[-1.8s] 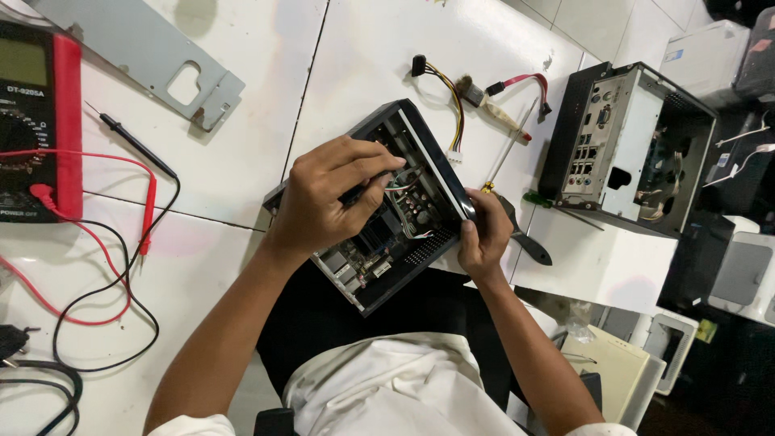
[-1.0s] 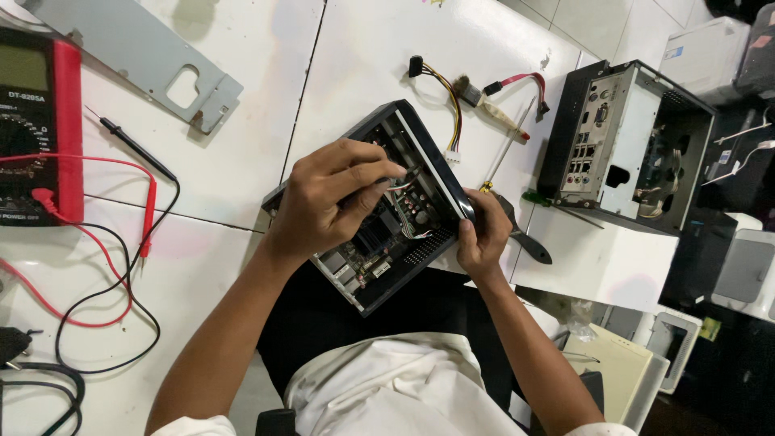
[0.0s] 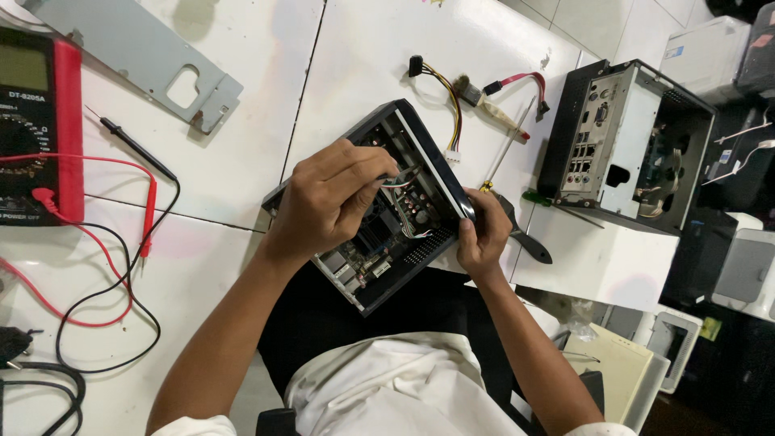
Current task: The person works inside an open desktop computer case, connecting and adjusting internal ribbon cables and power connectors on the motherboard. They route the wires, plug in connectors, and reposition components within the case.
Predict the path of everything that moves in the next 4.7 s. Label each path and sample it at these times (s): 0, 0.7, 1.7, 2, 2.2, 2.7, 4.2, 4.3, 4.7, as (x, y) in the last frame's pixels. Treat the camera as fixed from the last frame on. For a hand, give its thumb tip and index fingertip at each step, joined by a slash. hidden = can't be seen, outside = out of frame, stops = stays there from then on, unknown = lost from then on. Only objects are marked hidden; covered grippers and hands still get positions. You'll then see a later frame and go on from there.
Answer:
thin multicolored wires with black connector: (395, 182) (396, 183) (397, 183) (397, 183) (397, 183) (393, 180) (367, 158) stops
left hand: (386, 175)/(401, 171) (392, 178)/(408, 174) (391, 178)/(408, 175) (392, 178)/(407, 177) (392, 179)/(408, 177) (385, 171)/(407, 168) (348, 142)/(363, 129) (347, 139)/(362, 127) (348, 144)/(365, 134)

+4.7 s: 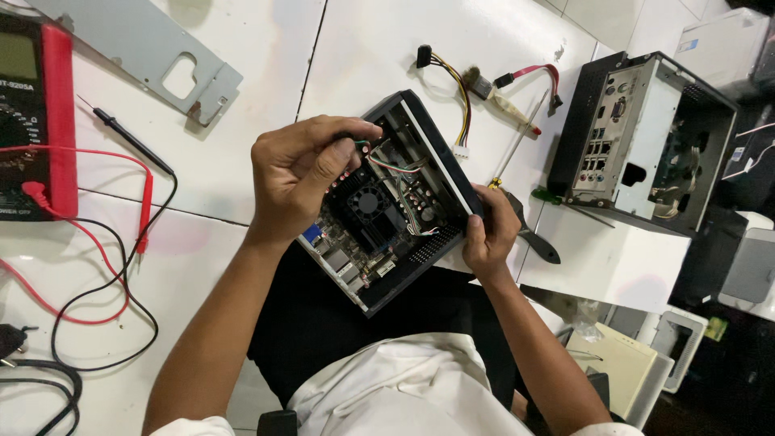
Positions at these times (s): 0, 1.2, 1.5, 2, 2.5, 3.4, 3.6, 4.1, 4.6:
thin multicolored wires with black connector: (372, 157) (398, 176) (401, 180) (439, 220) (439, 228) (450, 221) (449, 217) (450, 210) (487, 203)
left hand: (351, 141)/(369, 131) (389, 175)/(387, 173) (394, 191)/(399, 190) (440, 238)/(446, 248) (448, 251)/(451, 256) (447, 254)/(448, 250) (443, 249)/(449, 250) (441, 242)/(443, 249) (418, 224)/(419, 222)
right hand: (475, 215)/(470, 185) (475, 218)/(470, 187) (474, 217)/(469, 186) (473, 242)/(488, 214) (456, 256)/(451, 247) (456, 249)/(457, 243) (451, 247)/(452, 242) (449, 244)/(446, 238) (537, 236)/(526, 231)

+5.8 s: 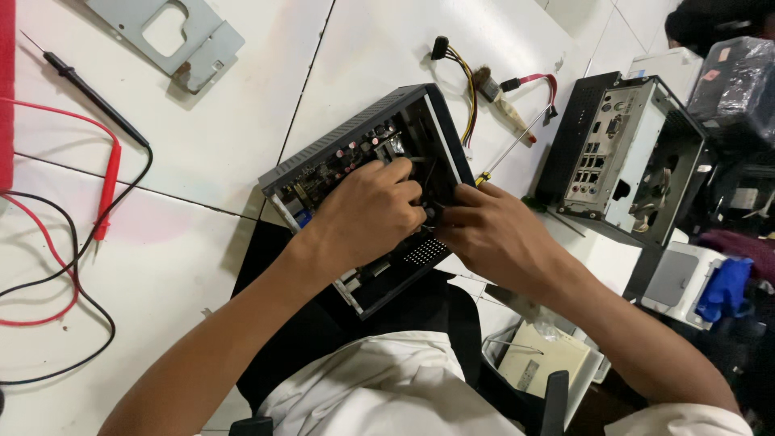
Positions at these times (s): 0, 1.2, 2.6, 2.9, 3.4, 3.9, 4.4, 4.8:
left hand: (422, 209)/(404, 218) (419, 206)/(399, 216) (407, 183)/(396, 217) (407, 186)/(393, 214) (410, 187)/(395, 208) (416, 186)/(402, 207) stops

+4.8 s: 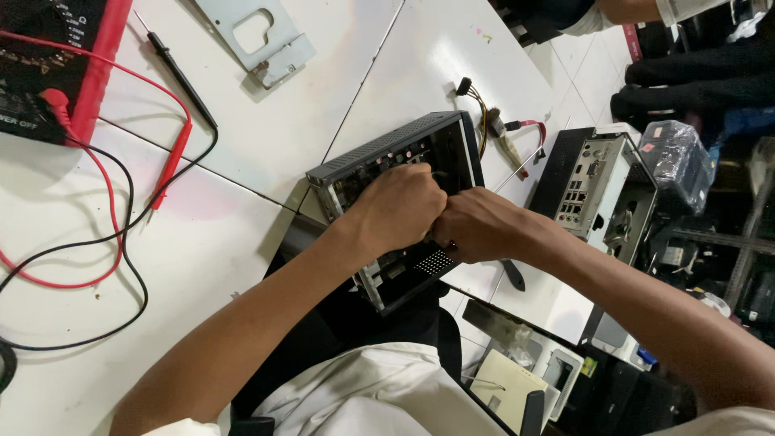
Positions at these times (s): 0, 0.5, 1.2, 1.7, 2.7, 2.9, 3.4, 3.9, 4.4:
left hand: (437, 200)/(417, 217) (437, 198)/(416, 218) (431, 215)/(414, 216) (433, 219)/(412, 216) (434, 218)/(423, 210) (434, 219)/(420, 210) (434, 219)/(421, 213) (436, 216)/(424, 212) (439, 221)/(432, 215)

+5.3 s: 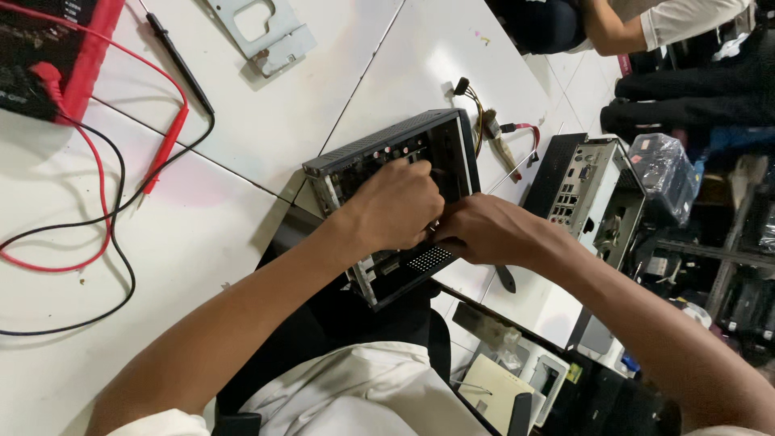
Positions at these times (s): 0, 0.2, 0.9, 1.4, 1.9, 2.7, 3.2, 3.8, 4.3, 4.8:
right hand: (440, 247)/(447, 250) (442, 248)/(454, 252) (437, 247)/(450, 250) (437, 246)/(447, 249) (438, 247)/(452, 250) (438, 244)/(452, 248) (438, 245)/(443, 252) (436, 246)/(441, 248) (436, 246)/(439, 248) (435, 247)/(431, 249)

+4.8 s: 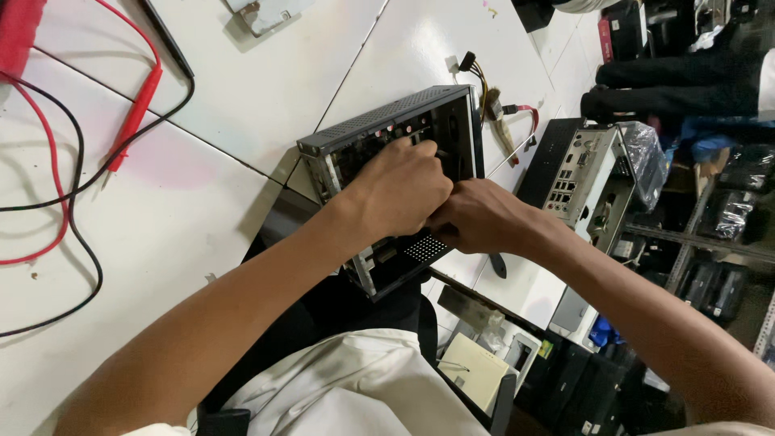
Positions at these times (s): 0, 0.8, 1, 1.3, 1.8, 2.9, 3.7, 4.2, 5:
open black mini computer case: (394, 189) (394, 190) (393, 189) (394, 190) (391, 187) (391, 187) (377, 157) (392, 175) (364, 156)
thin multicolored wires with black connector: hidden hidden hidden hidden hidden hidden (488, 181) (488, 207) (380, 197)
left hand: (424, 205)/(421, 199) (427, 210)/(423, 201) (426, 210)/(423, 201) (432, 210)/(420, 200) (433, 204)/(422, 199) (433, 194)/(422, 199) (413, 236)/(408, 237) (346, 245)/(336, 254) (220, 133)/(233, 131)
right hand: (435, 233)/(431, 235) (438, 234)/(438, 238) (439, 235)/(435, 237) (443, 238)/(434, 234) (446, 230)/(432, 229) (435, 230)/(451, 238) (498, 181)/(502, 172) (490, 213)/(495, 209) (397, 191)/(396, 186)

